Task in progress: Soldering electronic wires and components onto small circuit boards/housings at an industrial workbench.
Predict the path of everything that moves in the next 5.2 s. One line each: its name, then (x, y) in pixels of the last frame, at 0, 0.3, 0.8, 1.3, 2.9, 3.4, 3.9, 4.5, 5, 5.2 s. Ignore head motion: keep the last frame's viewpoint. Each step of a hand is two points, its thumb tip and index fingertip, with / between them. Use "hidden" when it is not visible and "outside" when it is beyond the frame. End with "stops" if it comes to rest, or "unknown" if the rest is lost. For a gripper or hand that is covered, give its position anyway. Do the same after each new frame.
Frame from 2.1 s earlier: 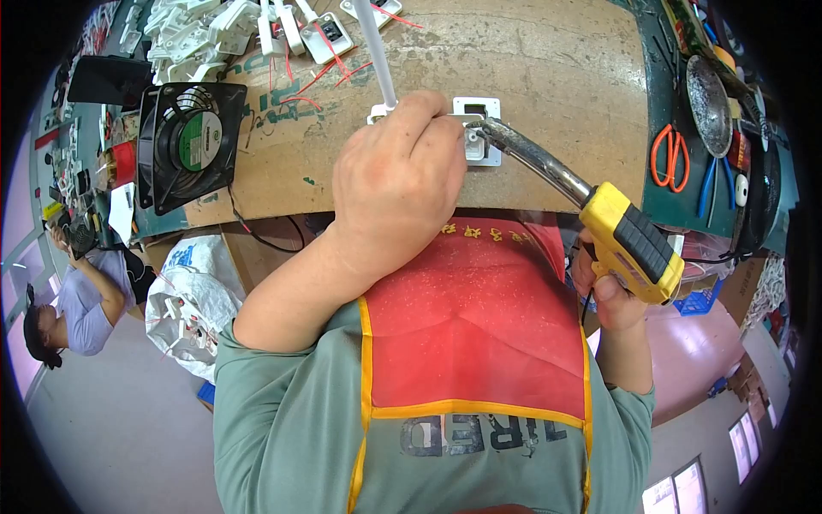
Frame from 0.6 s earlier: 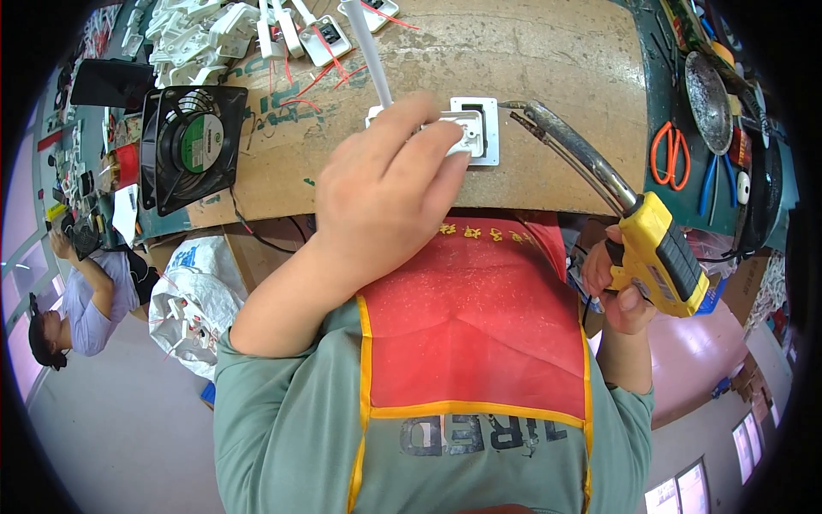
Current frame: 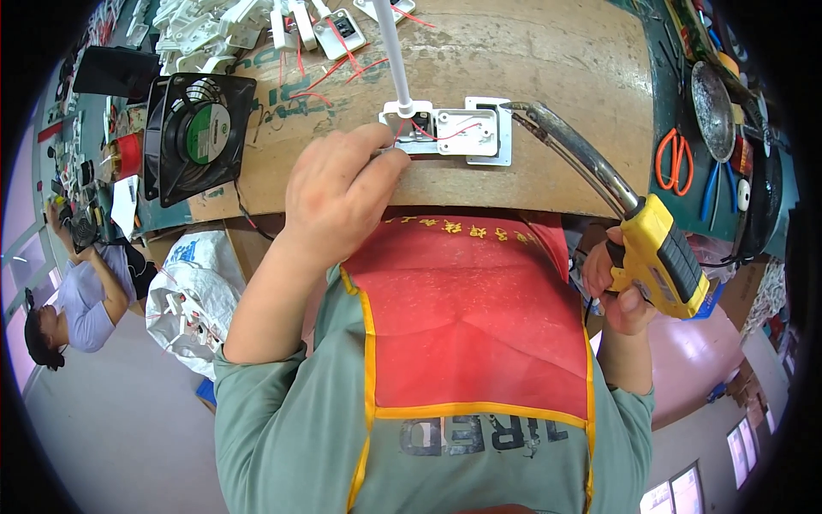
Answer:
yellow soldering gun: (658, 253) (641, 255) (629, 255) (599, 258) (606, 261) (607, 262) (611, 262) (606, 260) (600, 264) (598, 263)
short red wire: (311, 94) (311, 94) (311, 94) (311, 94) (311, 94) (311, 94) (311, 94) (326, 101) (409, 140) (414, 140)
left hand: (390, 169)/(397, 155) (395, 169)/(407, 158) (400, 159)/(410, 152) (399, 148)/(397, 138) (397, 147)/(398, 137) unknown
right hand: (628, 303)/(604, 219) (611, 313)/(593, 229) (601, 310)/(577, 229) (553, 299)/(559, 286) (563, 306)/(561, 257) (567, 306)/(562, 257) (575, 310)/(561, 255) (563, 302)/(559, 262) (557, 300)/(560, 286) (554, 301)/(559, 285)

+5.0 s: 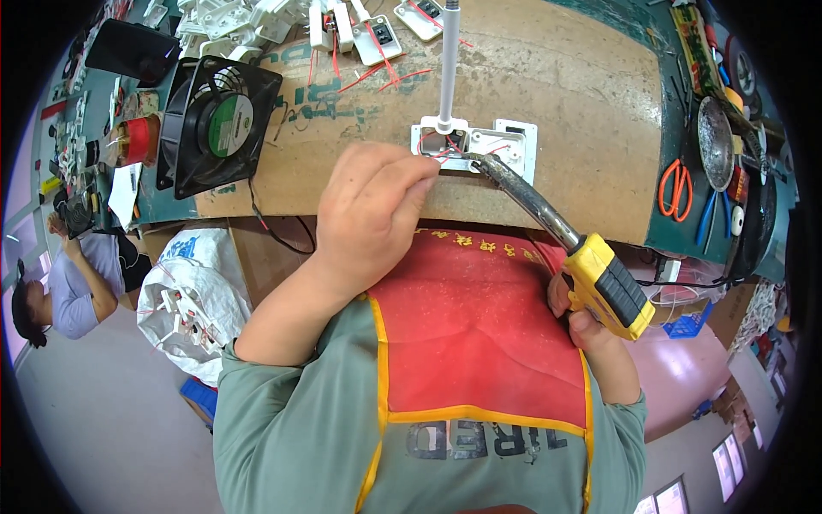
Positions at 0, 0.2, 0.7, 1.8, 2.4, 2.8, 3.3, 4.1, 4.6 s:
yellow soldering gun: (604, 283) (603, 282) (596, 280) (597, 284) (600, 284) (679, 285) (736, 270) (663, 276) (627, 306)
short red wire: (441, 155) (444, 155) (446, 154) hidden (445, 153) (438, 157) (440, 152) (436, 161) (482, 161)
right hand: (563, 316)/(565, 303) (561, 316)/(564, 302) (551, 308)/(557, 302) (550, 309)/(558, 306) (551, 311)/(557, 300) (642, 317)/(644, 242) (710, 270)/(714, 238) (628, 303)/(626, 235) (589, 328)/(589, 304)

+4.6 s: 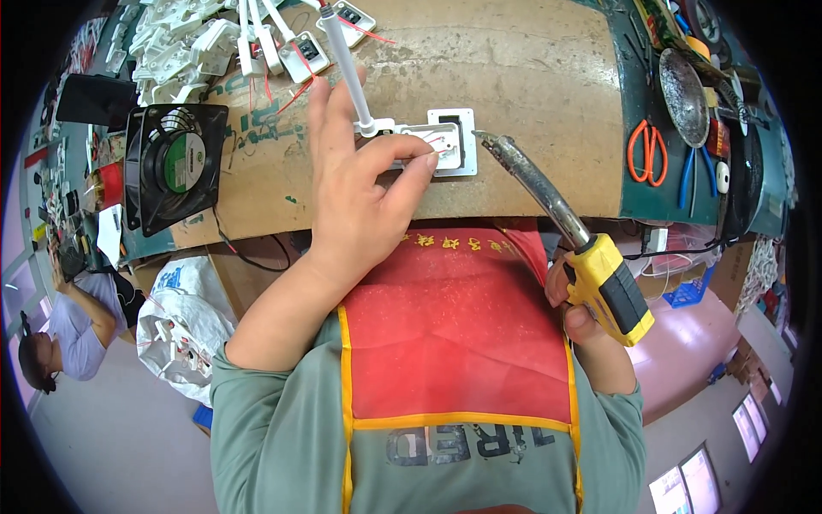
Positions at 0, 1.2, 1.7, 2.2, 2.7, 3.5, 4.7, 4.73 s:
yellow soldering gun: (606, 284) (589, 285) (591, 288) (592, 291) (592, 290) (596, 295) (713, 213) (715, 224)
short red wire: (417, 157) (437, 156) (439, 156) (440, 156) (440, 156) (440, 156) hidden hidden
left hand: (422, 159)/(418, 149) (425, 158)/(419, 153) (428, 158)/(418, 154) (426, 160)/(418, 153) (426, 158)/(419, 152) (427, 159)/(419, 153) (405, 165)/(399, 162) (405, 165)/(399, 162)
right hand: (566, 313)/(565, 287) (537, 315)/(555, 303) (538, 314)/(557, 304) (540, 315)/(557, 298) (541, 314)/(556, 291) (541, 318)/(557, 298) (689, 243)/(698, 217) (688, 239)/(696, 213)

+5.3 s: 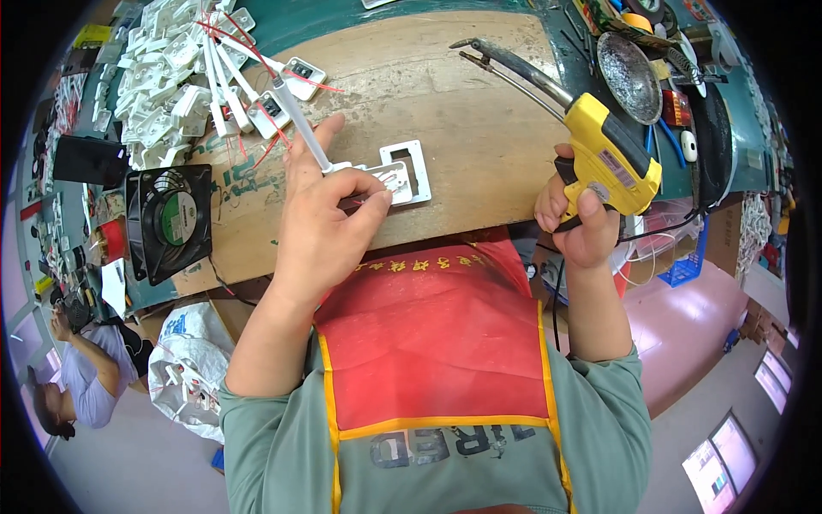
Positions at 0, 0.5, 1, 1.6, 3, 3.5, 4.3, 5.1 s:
yellow soldering gun: (608, 150) (604, 145) (618, 145) (610, 133) (611, 151) (614, 151) hidden (608, 150)
white circuit housing with stem: (334, 168) (341, 184) (282, 229) hidden hidden hidden hidden hidden
white plastic plug cover: (390, 182) (387, 183) (344, 225) hidden hidden hidden hidden hidden
white plastic plug cover: (376, 3) (376, 3) (376, 3) (376, 3) (376, 3) (376, 3) (396, 186) (384, 182)
left hand: (379, 199)/(373, 196) (386, 206)/(375, 176) (355, 227)/(332, 189) (166, 398)/(165, 411) (146, 338)/(125, 321) (311, 24)/outside (388, 172)/(373, 169) (255, 123)/(247, 120)
right hand: (588, 193)/(556, 143) (584, 190)/(551, 139) (607, 183)/(573, 134) (603, 171)/(563, 123) (602, 193)/(558, 141) (594, 189)/(563, 140) unknown

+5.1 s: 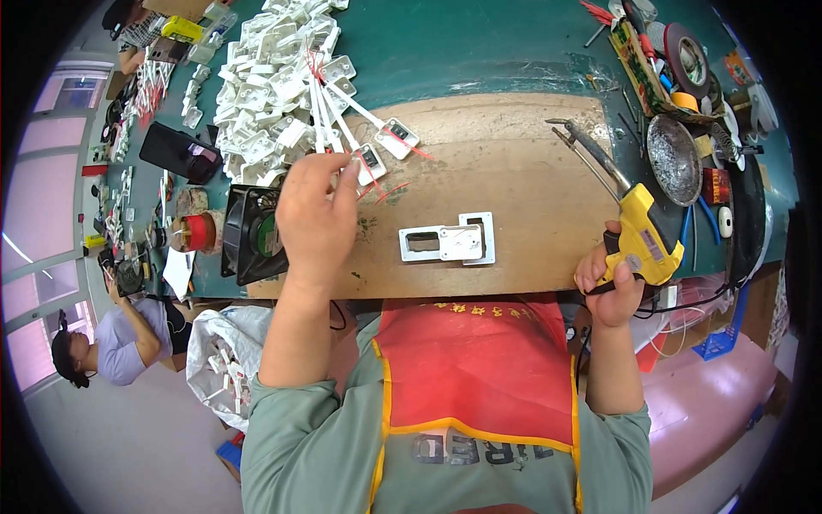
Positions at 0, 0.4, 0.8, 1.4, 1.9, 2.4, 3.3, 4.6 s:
yellow soldering gun: (645, 231) (644, 231) (645, 232) (647, 230) (646, 230) (628, 238) (648, 238) (652, 240)
white circuit housing with stem: (396, 137) (396, 137) (401, 133) (416, 238) (416, 229) stops
handful of white plastic covers: hidden hidden hidden hidden hidden (326, 28) (503, 152) (503, 152)
left hand: (356, 170)/(349, 166) (358, 154)/(354, 146) (389, 117)/(376, 115) (409, 222)/(408, 213) (291, 75)/(276, 54) (340, 24)/(310, 24) (480, 45)/(483, 34) (431, 271)/(435, 261)
right hand: (621, 264)/(606, 219) (621, 265)/(606, 218) (621, 265)/(605, 219) (625, 265)/(604, 217) (623, 264)/(606, 217) (602, 272)/(592, 226) (621, 264)/(608, 218) (627, 271)/(613, 220)

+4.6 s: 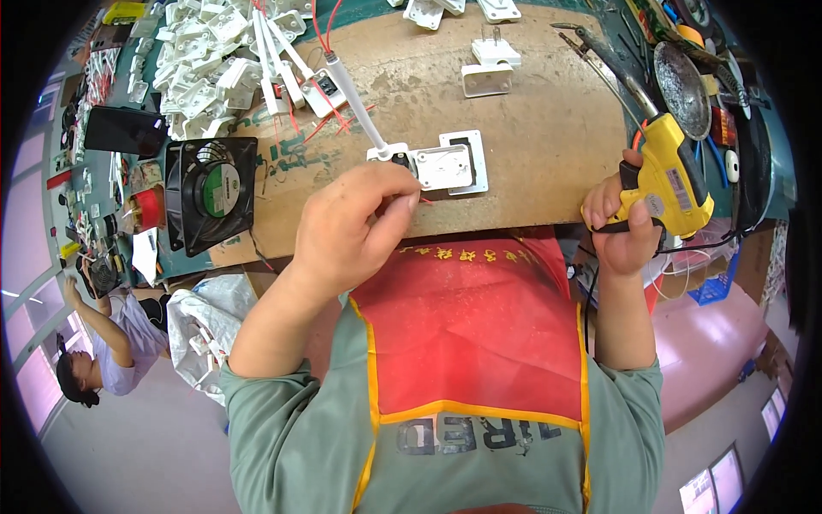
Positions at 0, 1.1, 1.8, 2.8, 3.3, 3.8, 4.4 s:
yellow soldering gun: (670, 172) (617, 243) (617, 238) (622, 243) (657, 240) stops
left hand: (411, 207)/(415, 195) (437, 180)/(441, 170) unknown
right hand: (645, 205)/(622, 147) (587, 297)/(580, 234) (592, 289)/(582, 226) (601, 298)/(577, 235) (632, 303)/(606, 209) (628, 300)/(597, 218) (630, 301)/(599, 219)

